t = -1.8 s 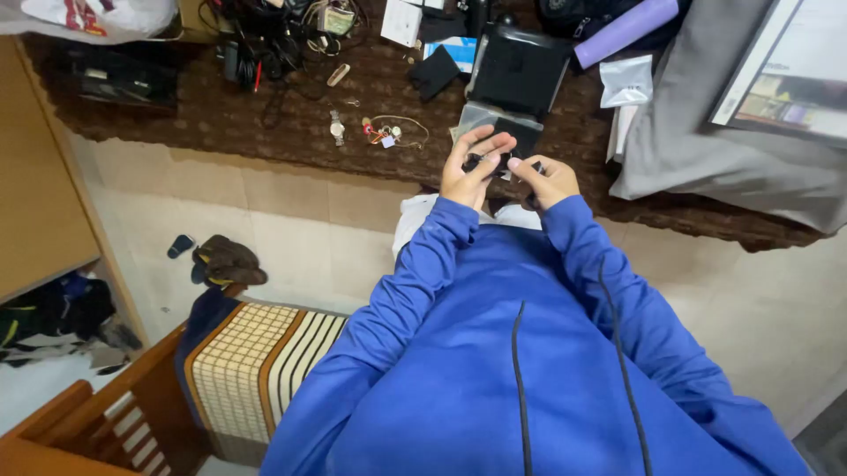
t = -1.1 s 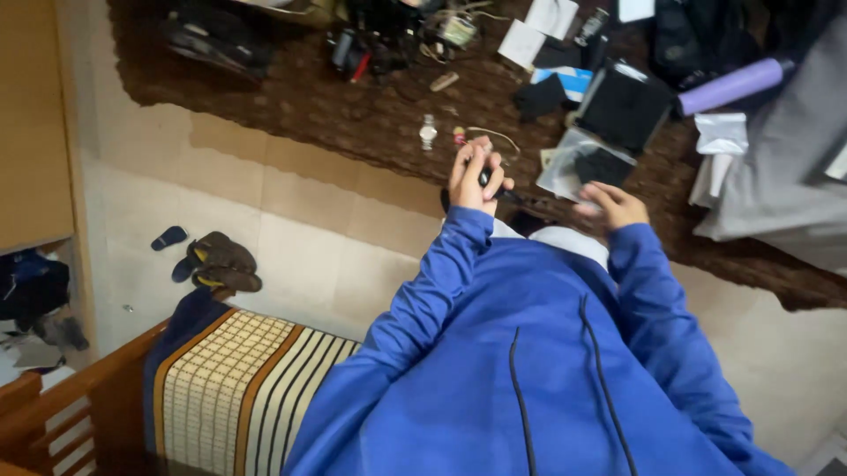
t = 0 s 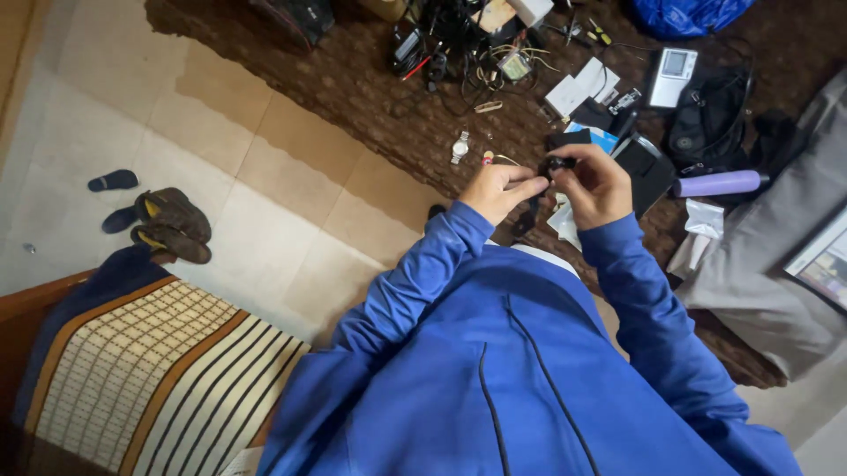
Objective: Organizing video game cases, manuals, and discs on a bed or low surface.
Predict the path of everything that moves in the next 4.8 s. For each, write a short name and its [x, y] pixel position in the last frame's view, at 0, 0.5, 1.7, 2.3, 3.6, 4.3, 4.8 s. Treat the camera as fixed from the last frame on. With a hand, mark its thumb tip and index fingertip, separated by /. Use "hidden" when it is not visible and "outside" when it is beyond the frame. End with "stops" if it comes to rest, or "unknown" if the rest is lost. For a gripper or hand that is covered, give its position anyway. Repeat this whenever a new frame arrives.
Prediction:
crumpled black tape wad: [551, 169] [572, 185] [616, 197] [589, 194] [577, 244] [589, 284] [555, 259]
left hand: [542, 183]/[549, 189] [568, 195]/[577, 188] [601, 214]/[603, 210] [587, 173]/[578, 186] [566, 242]/[572, 242] [582, 275]/[576, 282] [564, 265]/[558, 255]
right hand: [558, 173]/[559, 152] [593, 191]/[584, 174] [629, 195]/[645, 179] [612, 242]/[615, 229] [590, 255]/[595, 245] [609, 289]/[613, 272] [585, 239]/[610, 227]

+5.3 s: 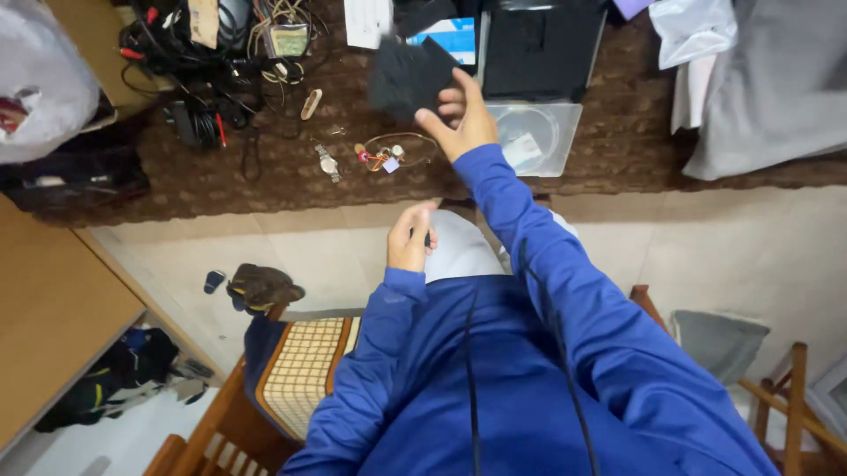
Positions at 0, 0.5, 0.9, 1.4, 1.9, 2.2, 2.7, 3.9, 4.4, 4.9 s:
translucent disc case with black foam lining: [533, 93] [533, 93] [498, 117] [549, 245] [711, 400] outside outside outside outside [445, 384]
black foam piece: [401, 79] [355, 29] stops
crumpled black tape wad: [427, 239] hidden hidden hidden hidden hidden hidden outside hidden hidden
long black tape strip: hidden hidden hidden [612, 156] [825, 319] outside outside outside outside outside
left hand: [427, 216]/[436, 211] [413, 154]/[423, 147] [475, 151]/[478, 131] [606, 269]/[642, 249] outside outside outside outside outside outside
right hand: [422, 120]/[455, 76] [556, 119]/[578, 99] [543, 136]/[545, 110] [624, 220]/[601, 184] [743, 347]/[708, 281] [772, 402]/[738, 325] [627, 472]/[617, 381] outside/[464, 427] outside/[482, 414] [519, 397]/[512, 351]

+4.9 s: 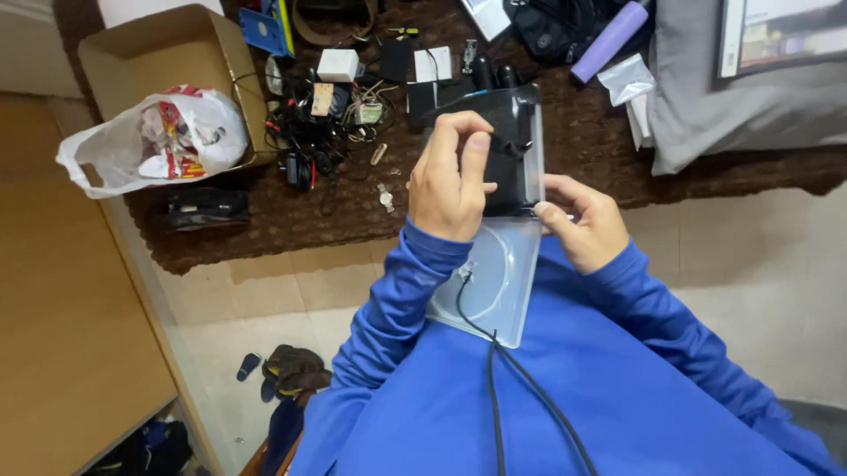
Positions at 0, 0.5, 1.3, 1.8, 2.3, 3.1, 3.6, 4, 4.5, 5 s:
translucent disc case with black foam lining: [492, 218] [543, 174] [596, 227] [597, 198] [509, 178] [461, 194] [473, 176] [460, 180] [515, 178] [502, 134]
long black tape strip: [513, 148] [478, 46] [424, 104] [464, 128] [503, 151] [553, 195] [593, 207] [745, 171] [701, 161] [672, 166]
short black tape piece: hidden hidden hidden hidden hidden [526, 197] [543, 178] [528, 184] hidden hidden
left hand: [472, 133]/[479, 130] [422, 14]/[428, 9] [343, 67]/[351, 66] [425, 139]/[434, 136] [477, 189]/[472, 159] [481, 268]/[497, 247] [481, 261]/[491, 250] [465, 265]/[475, 254] [503, 157]/[491, 150] [510, 140]/[513, 111]
right hand: [540, 211]/[531, 184] [601, 144]/[582, 114] [637, 176]/[603, 156] [639, 163]/[616, 144] [577, 193]/[555, 162] [576, 171]/[573, 167] [642, 185]/[641, 195] [753, 163]/[742, 187] [765, 151]/[747, 151] [669, 164]/[692, 154]

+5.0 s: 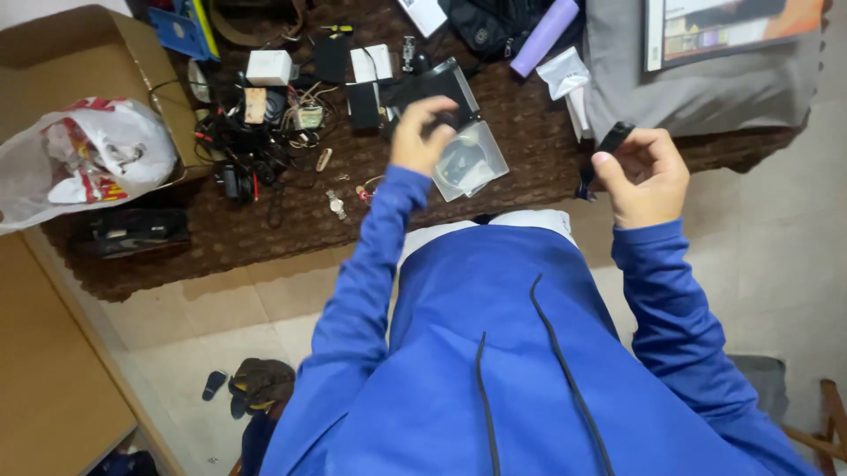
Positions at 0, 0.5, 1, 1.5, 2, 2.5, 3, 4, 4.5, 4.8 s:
crumpled black tape wad: hidden hidden [458, 152] [388, 122] [360, 123] [344, 145] [339, 161] [399, 205] [427, 225] [413, 175]
long black tape strip: [603, 156] [495, 197] [473, 177] [459, 155] [419, 170] [411, 188] [428, 185] [428, 181] [444, 214] [431, 205]
left hand: [450, 134]/[449, 104] [491, 214]/[496, 180] [451, 164]/[448, 139] [385, 142]/[371, 114] [361, 140]/[346, 121] [341, 158]/[334, 140] [342, 180]/[330, 158] [403, 227]/[397, 216] [415, 228]/[406, 219] [396, 182]/[401, 174]
right hand: [601, 155]/[621, 144] [511, 172]/[514, 165] [488, 189]/[476, 171] [508, 192]/[496, 185] [495, 219]/[476, 211] [469, 220]/[457, 218] [499, 174]/[494, 186] [490, 109]/[473, 115] [454, 183]/[444, 176] [452, 224]/[439, 220]

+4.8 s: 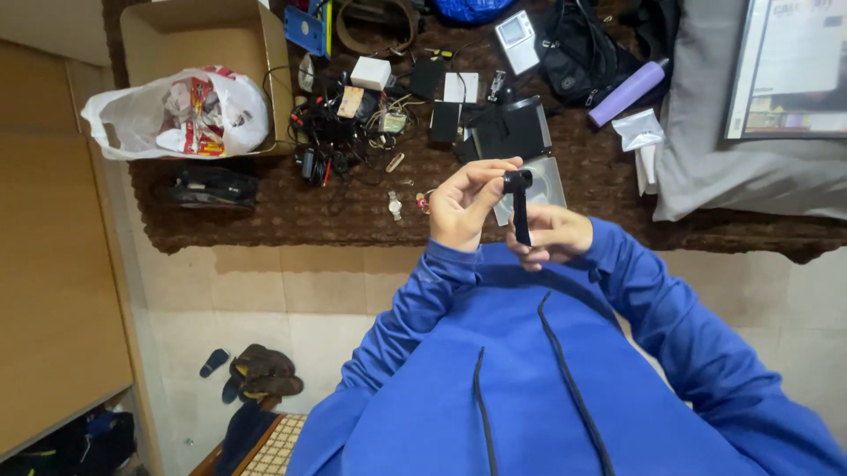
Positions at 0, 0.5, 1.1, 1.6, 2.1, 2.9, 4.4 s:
translucent disc case with black foam lining: [519, 156] [519, 156] [519, 156] [519, 156] [519, 156] [519, 156] [494, 186]
crumpled black tape wad: [517, 180] [504, 152] hidden hidden hidden hidden hidden
long black tape strip: [520, 214] [515, 191] [516, 208] [476, 213] [447, 244] hidden hidden
left hand: [501, 183]/[506, 177] [490, 159]/[487, 155] [502, 216]/[491, 208] [454, 233]/[445, 231] [439, 263]/[432, 260] [340, 306]/[352, 304] [472, 216]/[472, 218]
right hand: [531, 239]/[516, 235] [538, 222]/[528, 232] [527, 177]/[508, 173] [499, 209]/[489, 213] [470, 240]/[465, 237] [383, 234]/[378, 225] [515, 186]/[518, 177]

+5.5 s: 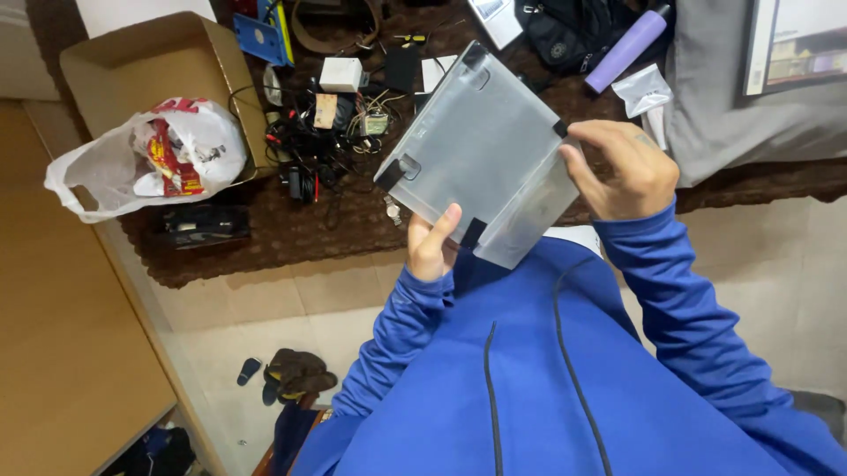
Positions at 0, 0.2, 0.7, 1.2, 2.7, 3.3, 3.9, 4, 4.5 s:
translucent disc case with black foam lining: [483, 156] [464, 141] [454, 128] [451, 137] [462, 136] [447, 121] [433, 123] [458, 137] [549, 265]
short black tape piece: [472, 234] [475, 225] [481, 227] [479, 239] [485, 260] [483, 246] [528, 236] [578, 200] [531, 215]
left hand: [455, 209]/[449, 174] [453, 205]/[444, 173] [460, 202]/[458, 182] [451, 206]/[449, 183] [480, 218]/[468, 192] [462, 178]/[444, 160] [466, 205]/[434, 152] [470, 227]/[453, 182] [520, 240]/[499, 203]
right hand: [566, 146]/[578, 130] [523, 186]/[527, 169] [484, 220]/[484, 199] [487, 235]/[480, 214] [499, 244]/[495, 238] [496, 265]/[501, 268] [511, 227]/[551, 245] [549, 195]/[593, 209] [555, 206]/[567, 185]

